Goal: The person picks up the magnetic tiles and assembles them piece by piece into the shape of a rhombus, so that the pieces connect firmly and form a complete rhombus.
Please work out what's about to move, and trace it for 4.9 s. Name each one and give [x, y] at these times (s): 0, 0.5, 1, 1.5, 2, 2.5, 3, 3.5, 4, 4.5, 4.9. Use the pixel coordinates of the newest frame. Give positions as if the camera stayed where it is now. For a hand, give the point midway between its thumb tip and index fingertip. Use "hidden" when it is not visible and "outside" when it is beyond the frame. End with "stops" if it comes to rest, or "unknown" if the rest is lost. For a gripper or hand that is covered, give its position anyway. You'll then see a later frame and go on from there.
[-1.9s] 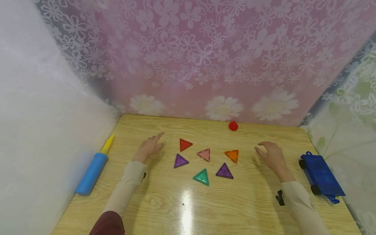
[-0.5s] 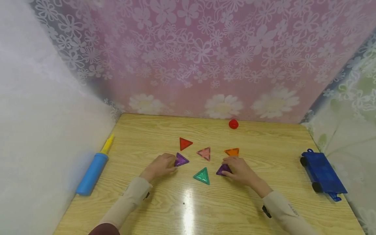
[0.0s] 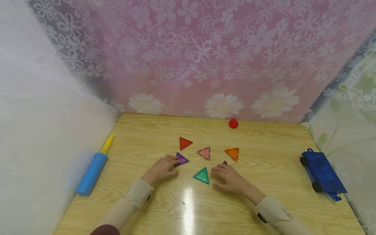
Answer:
light purple triangle tile: [180, 160] [180, 161] [182, 166] [184, 171] [185, 172] [185, 173] [188, 177] [190, 180] stops
green triangle tile: [203, 176] [202, 175] [202, 179] [202, 182] [202, 183] [202, 182] [201, 182] [199, 182] stops
left hand: [183, 166] [184, 169] [185, 174] [187, 178] [187, 169] [187, 172] [192, 177] [193, 179] stops
right hand: [216, 178] [212, 185] [212, 187] [212, 190] [209, 181] [208, 180] [206, 180] [205, 181] [205, 181] [201, 181] [200, 181]

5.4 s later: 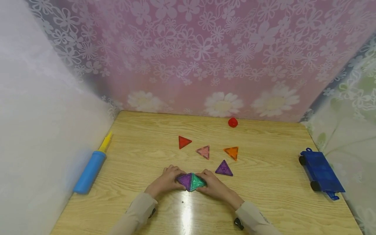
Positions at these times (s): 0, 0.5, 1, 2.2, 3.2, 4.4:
right hand: [199, 181] [199, 181] [199, 181] [196, 181] [194, 177] [190, 153]

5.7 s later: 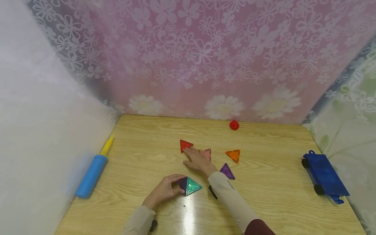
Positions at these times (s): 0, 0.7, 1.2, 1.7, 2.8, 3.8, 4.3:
red triangle tile: [185, 146] [185, 150] [185, 154] [186, 158] [192, 167] stops
right hand: [187, 155] [190, 159] [190, 164] [191, 168] [198, 174] [199, 166] [199, 166]

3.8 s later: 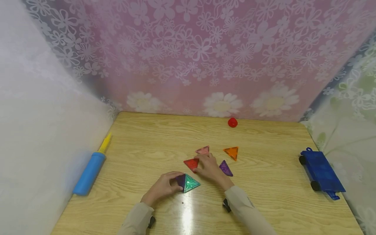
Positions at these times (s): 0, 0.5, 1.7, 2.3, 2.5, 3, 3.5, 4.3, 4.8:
red triangle tile: [192, 164] [192, 164] [193, 165] [197, 170] [196, 171] [195, 172] [193, 171] [192, 173] [191, 176]
right hand: [198, 163] [197, 163] [199, 163] [203, 167] [202, 169] [201, 170] [198, 170] [196, 174] [194, 177]

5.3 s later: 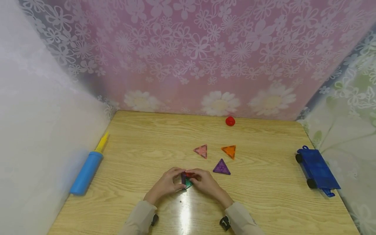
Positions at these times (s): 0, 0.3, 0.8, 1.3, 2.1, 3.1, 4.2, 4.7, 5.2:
light purple triangle tile: [183, 180] [184, 180] [184, 179] [185, 179] [184, 178] [180, 172] [177, 170] stops
green triangle tile: [188, 182] [189, 182] [190, 180] [190, 179] [191, 178] [186, 172] [183, 170] stops
red triangle tile: [189, 174] [189, 174] [189, 172] [188, 173] [190, 172] [185, 166] [182, 164] stops
dark purple triangle tile: [222, 168] [222, 168] [222, 168] [222, 168] [222, 168] [222, 168] [220, 169] [214, 172] [208, 173]
left hand: [191, 178] [191, 178] [192, 177] [192, 175] [192, 175] [187, 170] [184, 168] stops
right hand: [192, 175] [192, 174] [193, 172] [194, 172] [200, 171] [220, 167] [223, 168] [218, 171] [212, 173]

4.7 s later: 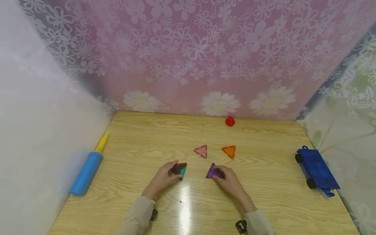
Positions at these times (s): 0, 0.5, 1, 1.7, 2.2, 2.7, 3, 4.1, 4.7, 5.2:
dark purple triangle tile: [214, 172] [207, 174] [203, 176] stops
pink triangle tile: [201, 151] [201, 151] [201, 151] [201, 151] [201, 151] [201, 151] [201, 151] [203, 154] [209, 158] [210, 161]
right hand: [218, 172] [211, 174] [207, 176] [213, 167] [209, 163] [208, 163] [208, 163] [211, 166] [215, 170] [217, 172]

